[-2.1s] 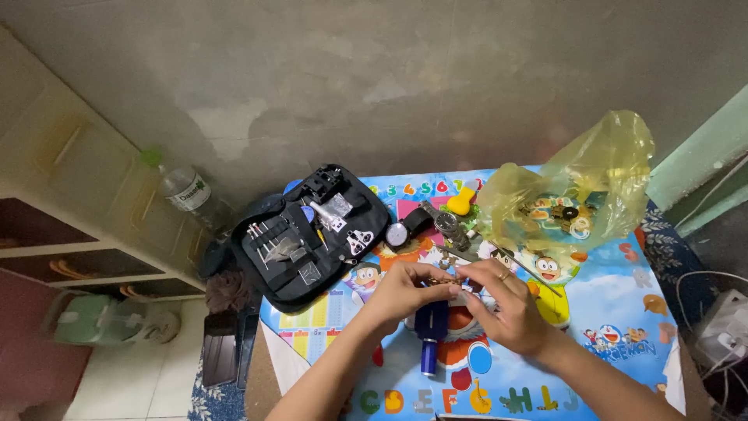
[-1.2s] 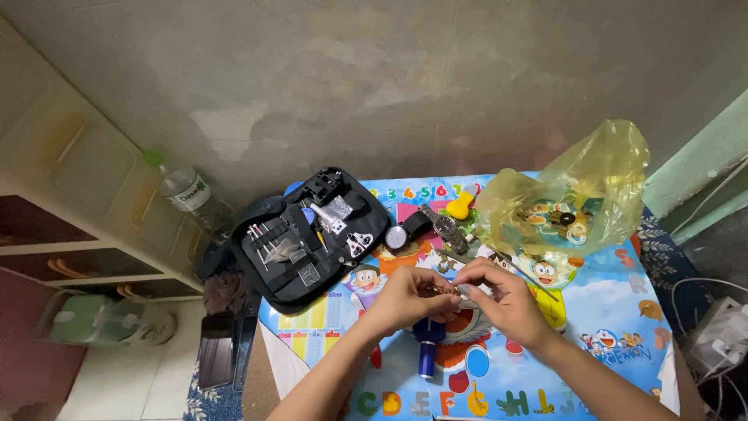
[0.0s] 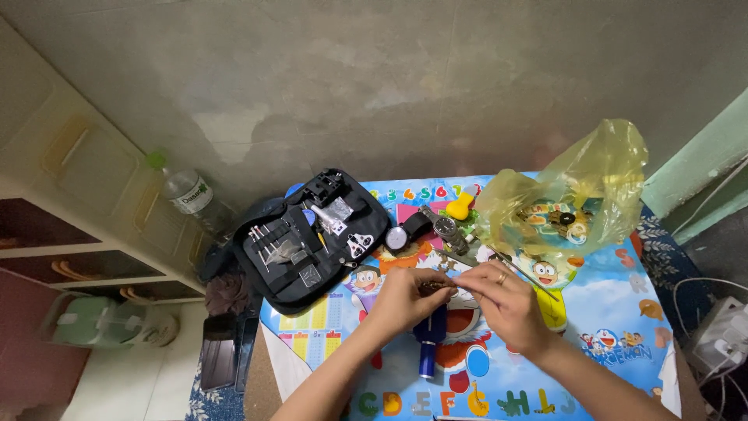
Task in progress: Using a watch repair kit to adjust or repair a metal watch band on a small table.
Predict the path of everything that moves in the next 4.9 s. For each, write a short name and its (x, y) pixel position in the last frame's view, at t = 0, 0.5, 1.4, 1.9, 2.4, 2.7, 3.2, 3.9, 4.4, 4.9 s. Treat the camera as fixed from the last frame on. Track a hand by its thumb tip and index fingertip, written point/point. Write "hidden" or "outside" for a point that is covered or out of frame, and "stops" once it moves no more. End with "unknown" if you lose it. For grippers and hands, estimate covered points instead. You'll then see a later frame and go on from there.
right hand: (468, 287)/(456, 275) (469, 284)/(454, 281) (472, 284)/(455, 280) (472, 285)/(453, 283) (499, 261)/(495, 252) (476, 276)/(474, 256) (465, 282)/(453, 275) stops

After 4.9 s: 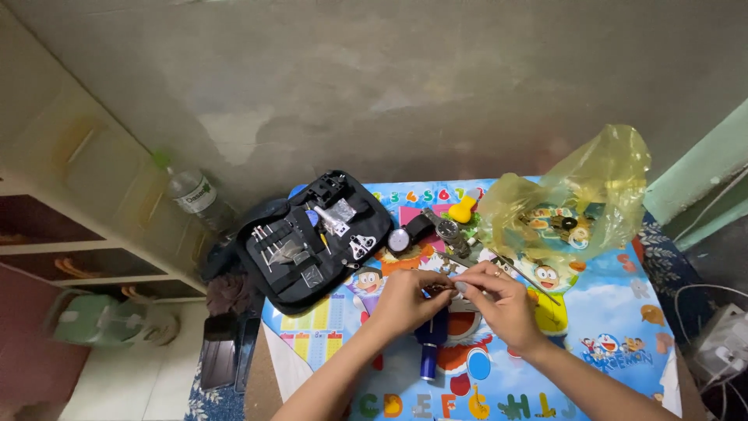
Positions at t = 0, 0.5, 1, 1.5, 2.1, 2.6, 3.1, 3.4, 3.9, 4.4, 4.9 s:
metal watch band: (439, 288) (439, 288) (438, 286) (441, 288) (436, 280) (449, 290) (423, 274) stops
thin metal spring bar tool: (527, 280) (527, 280) (527, 280) (527, 280) (527, 280) (527, 280) hidden hidden hidden (502, 251) (478, 276)
left hand: (453, 292)/(455, 287) (450, 294)/(454, 290) (449, 292)/(450, 295) (453, 296)/(454, 296) (454, 283)/(454, 285) (453, 286)/(458, 294) (447, 277)/(440, 273) (446, 282)/(442, 275) (441, 287)/(440, 281) (435, 291)/(433, 276) (433, 291)/(428, 277)
right hand: (466, 286)/(452, 277) (466, 288)/(454, 279) (463, 283)/(452, 275) (465, 285)/(458, 287) (463, 292)/(453, 274) (457, 298)/(457, 281) (475, 275)/(471, 273) (503, 271)/(502, 267) (503, 266)/(500, 264) (509, 262)/(511, 256) (480, 280)/(469, 282)

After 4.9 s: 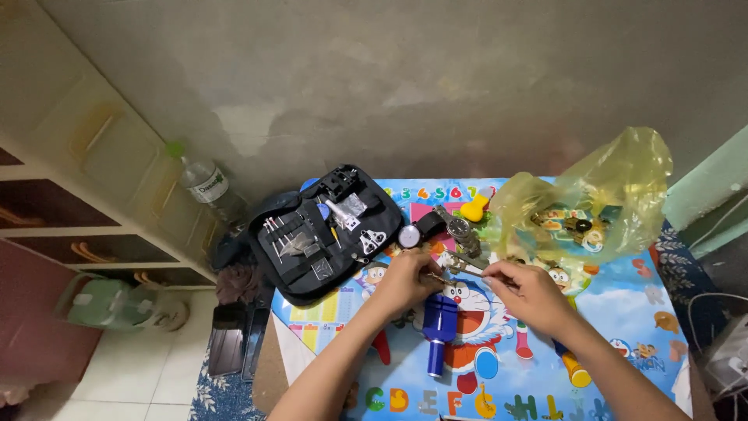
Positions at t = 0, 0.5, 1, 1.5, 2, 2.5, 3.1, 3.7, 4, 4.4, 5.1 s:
metal watch band: (434, 278) (432, 277) (433, 278) (434, 276) (438, 278) (430, 258) (440, 277) (450, 280) (442, 278) (427, 264) (446, 281)
thin metal spring bar tool: (491, 277) (484, 281) (485, 282) (489, 280) (514, 252) (524, 265) (536, 280) stops
left hand: (443, 290)/(439, 276) (439, 288)/(437, 276) (442, 290)/(441, 278) (444, 290)/(442, 280) (448, 287)/(446, 279) (439, 261)/(436, 257) (460, 280)/(464, 272) (466, 282)/(469, 273) (463, 278)/(464, 273) (446, 263)/(447, 260) (462, 285)/(463, 281)
right hand: (493, 282)/(482, 283) (491, 287)/(482, 287) (493, 289)/(481, 288) (496, 290)/(485, 290) (516, 261)/(511, 253) (476, 281)/(470, 271) (479, 274)/(471, 274) (479, 282)/(472, 278) (484, 284)/(476, 277) (494, 304)/(498, 302) (486, 281)/(476, 275)

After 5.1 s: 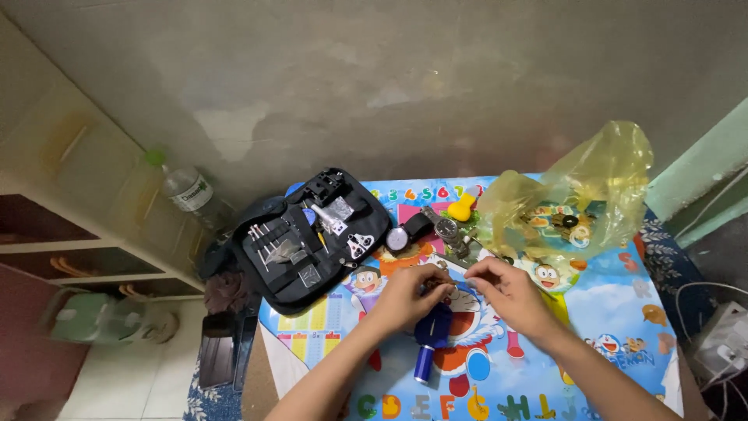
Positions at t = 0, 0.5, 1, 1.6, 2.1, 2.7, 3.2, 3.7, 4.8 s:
left hand: (450, 287)/(451, 282) (448, 290)/(451, 291) (449, 288)/(450, 289) (451, 288)/(453, 287) (455, 292)/(453, 294) (451, 285)/(446, 288) (453, 295)/(453, 293) (450, 296)/(445, 297) (447, 300)/(445, 303)
right hand: (475, 282)/(464, 276) (462, 281)/(456, 281) (461, 281)/(455, 281) (462, 281)/(455, 282) (461, 282)/(456, 284) (452, 299)/(443, 277) (456, 297)/(448, 283) (450, 303)/(445, 288) (454, 305)/(450, 296)

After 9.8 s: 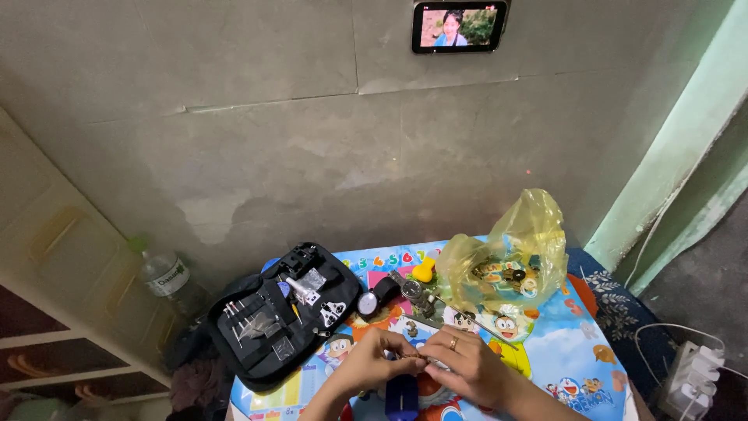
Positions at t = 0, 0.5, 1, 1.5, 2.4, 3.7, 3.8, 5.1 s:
right hand: (423, 366)/(417, 353) (426, 366)/(418, 356) (423, 361)/(416, 343) (423, 369)/(421, 357) (423, 361)/(417, 346) (421, 364)/(421, 360) (420, 365)/(420, 362) (424, 369)/(438, 375)

